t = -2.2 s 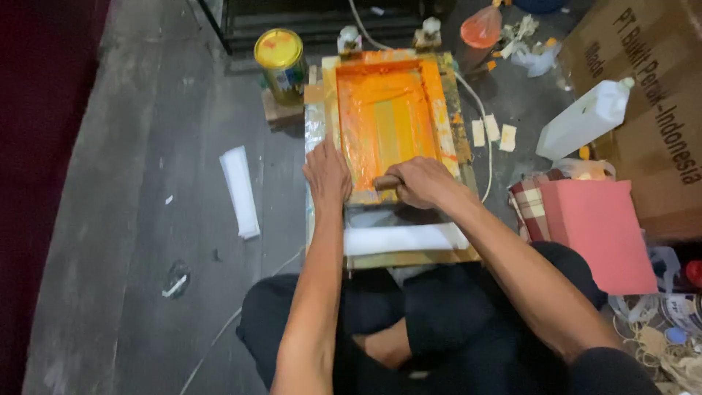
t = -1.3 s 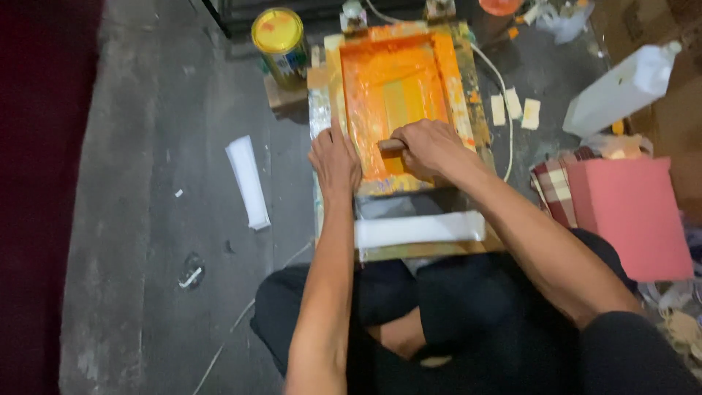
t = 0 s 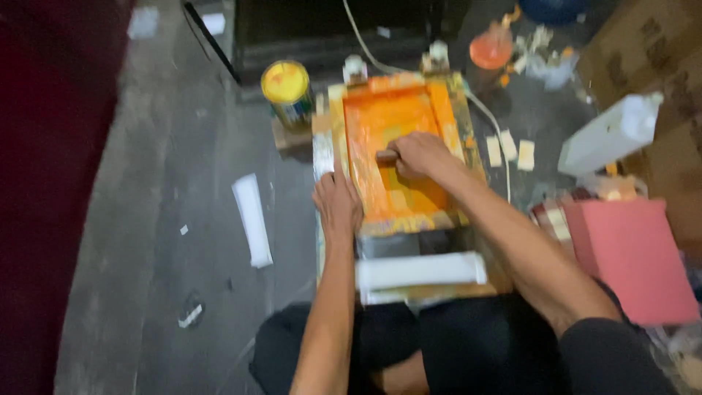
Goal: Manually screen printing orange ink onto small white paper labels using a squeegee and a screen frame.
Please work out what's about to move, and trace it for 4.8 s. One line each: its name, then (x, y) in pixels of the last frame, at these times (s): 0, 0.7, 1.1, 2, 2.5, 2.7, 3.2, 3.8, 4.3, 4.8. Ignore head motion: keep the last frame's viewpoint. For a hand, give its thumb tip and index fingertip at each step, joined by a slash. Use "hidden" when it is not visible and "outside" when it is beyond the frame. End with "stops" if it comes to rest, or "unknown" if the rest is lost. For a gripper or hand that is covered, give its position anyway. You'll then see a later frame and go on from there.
wooden squeegee: (388, 157) (399, 207) (394, 164) (397, 205) (398, 202) (389, 142) (391, 175) (398, 203) (387, 134) (393, 191)
right hand: (402, 161)/(405, 161) (411, 215)/(417, 216) (405, 170)/(409, 169) (411, 214)/(414, 215) (410, 207)/(414, 209) (401, 146)/(390, 151) (406, 180)/(405, 181) (412, 209)/(416, 210) (398, 139)/(396, 141) (408, 196)/(408, 200)

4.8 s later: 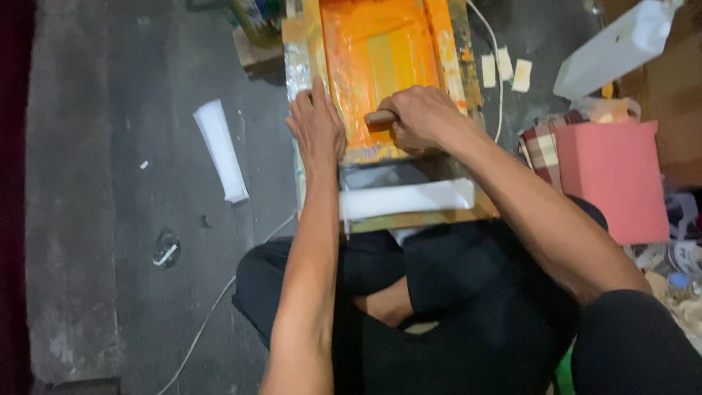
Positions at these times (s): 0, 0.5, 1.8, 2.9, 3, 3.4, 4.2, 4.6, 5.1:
wooden squeegee: (382, 118) (384, 117) (386, 130) (453, 97) stops
orange-inked screen printing frame: (383, 68) (383, 68) (383, 68) (383, 68) (413, 73) (417, 95) (417, 52) (412, 42) (411, 35)
white paper label strip: hidden hidden hidden hidden hidden hidden (397, 123) (396, 129) (392, 150)
left hand: (328, 98)/(320, 79) (324, 84)/(315, 65) (331, 94)/(321, 79) (348, 123)/(326, 102) (374, 160)/(334, 122) (375, 178)/(339, 136) (361, 104)/(308, 52) (356, 95)/(304, 42) (360, 104)/(344, 65)
right hand: (399, 123)/(398, 128) (402, 121)/(409, 122) (404, 138)/(406, 140) (474, 128)/(490, 117) (461, 156)/(479, 133) (476, 173)/(500, 137) (413, 176)/(403, 154) (406, 180)/(405, 154) (420, 205)/(420, 201)

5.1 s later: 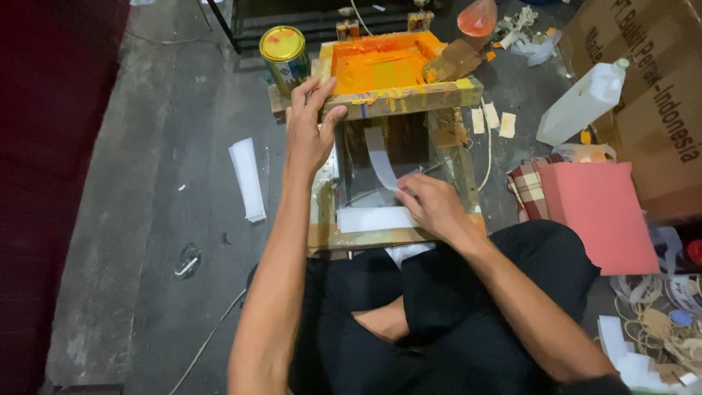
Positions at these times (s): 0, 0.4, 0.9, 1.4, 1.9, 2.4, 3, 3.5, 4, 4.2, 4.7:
orange-inked screen printing frame: (395, 72) (389, 104) (382, 106) stops
white paper label strip: (380, 160) (412, 213) (342, 143) (201, 122) (236, 167) (237, 164) (245, 174) stops
left hand: (347, 106)/(336, 78) (356, 165)/(347, 151) (309, 171)/(304, 145) (210, 202)/(208, 200) (222, 183)/(223, 181) (233, 182)/(225, 175) (256, 157)/(243, 143) (370, 223)/(372, 205) (368, 204)/(365, 204) (373, 223)/(372, 204) (366, 197)/(370, 197)
right hand: (397, 195)/(397, 193) (465, 194)/(460, 165) (378, 139)/(384, 121) (207, 143)/(208, 117) (239, 186)/(248, 176) (250, 189)/(249, 184) (313, 164)/(309, 150) (417, 219)/(412, 202) (416, 213)/(414, 200) (416, 209)/(419, 203) (428, 192)/(429, 192)

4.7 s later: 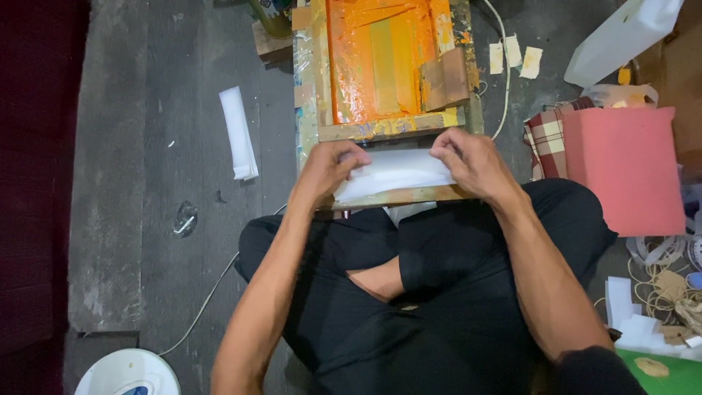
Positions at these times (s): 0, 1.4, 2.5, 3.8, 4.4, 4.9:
orange-inked screen printing frame: (384, 57) outside outside outside stops
white paper label strip: (397, 166) (394, 92) (392, 70) stops
left hand: (364, 159)/(369, 159) outside outside stops
right hand: (434, 152)/(436, 152) (411, 156)/(399, 140) (400, 142)/(399, 113) (401, 148)/(400, 118) stops

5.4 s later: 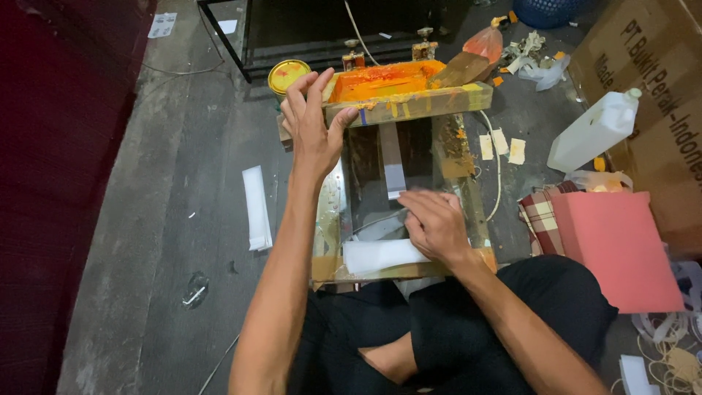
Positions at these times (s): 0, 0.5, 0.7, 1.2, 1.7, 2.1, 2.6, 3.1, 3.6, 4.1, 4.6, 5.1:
wooden squeegee: (460, 71) (460, 71) (443, 156) (389, 114) (369, 112) (371, 166) (371, 127) (365, 134) (370, 170) (365, 109) (368, 164) (369, 142)
orange-inked screen printing frame: (399, 92) (392, 133) (392, 132) (376, 129) stops
left hand: (357, 105)/(332, 71) (370, 202)/(363, 187) (369, 206)/(366, 192) (348, 150)/(334, 140) (343, 156)/(327, 145) (342, 157)/(325, 142) (336, 147)/(327, 134) stops
right hand: (410, 212)/(399, 198) (476, 169)/(473, 156) (451, 161)/(474, 144) (401, 129)/(407, 122) (383, 121)/(385, 119) (390, 174)/(388, 179) (383, 140)/(375, 142) (387, 145)/(387, 146) (387, 184)/(397, 185) (377, 118)/(376, 118) (386, 177)/(390, 180) (387, 157)/(393, 161)

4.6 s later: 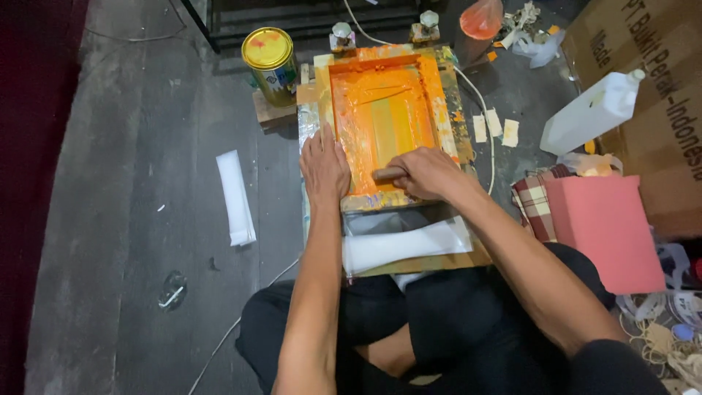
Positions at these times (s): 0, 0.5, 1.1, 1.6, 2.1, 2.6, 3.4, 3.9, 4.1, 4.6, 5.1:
wooden squeegee: (388, 174) (390, 151) (380, 136) (391, 180) (377, 100) (386, 162) (378, 102) (383, 143) (391, 177) (385, 144) (375, 122)
right hand: (401, 181)/(406, 183) (404, 159)/(410, 165) (394, 139)/(394, 143) (401, 188)/(413, 189) (389, 104)/(393, 108) (401, 169)/(403, 174) (390, 109)/(397, 111) (396, 148)/(395, 152) (404, 185)/(407, 188) (391, 152)/(382, 155) (388, 128)/(387, 129)

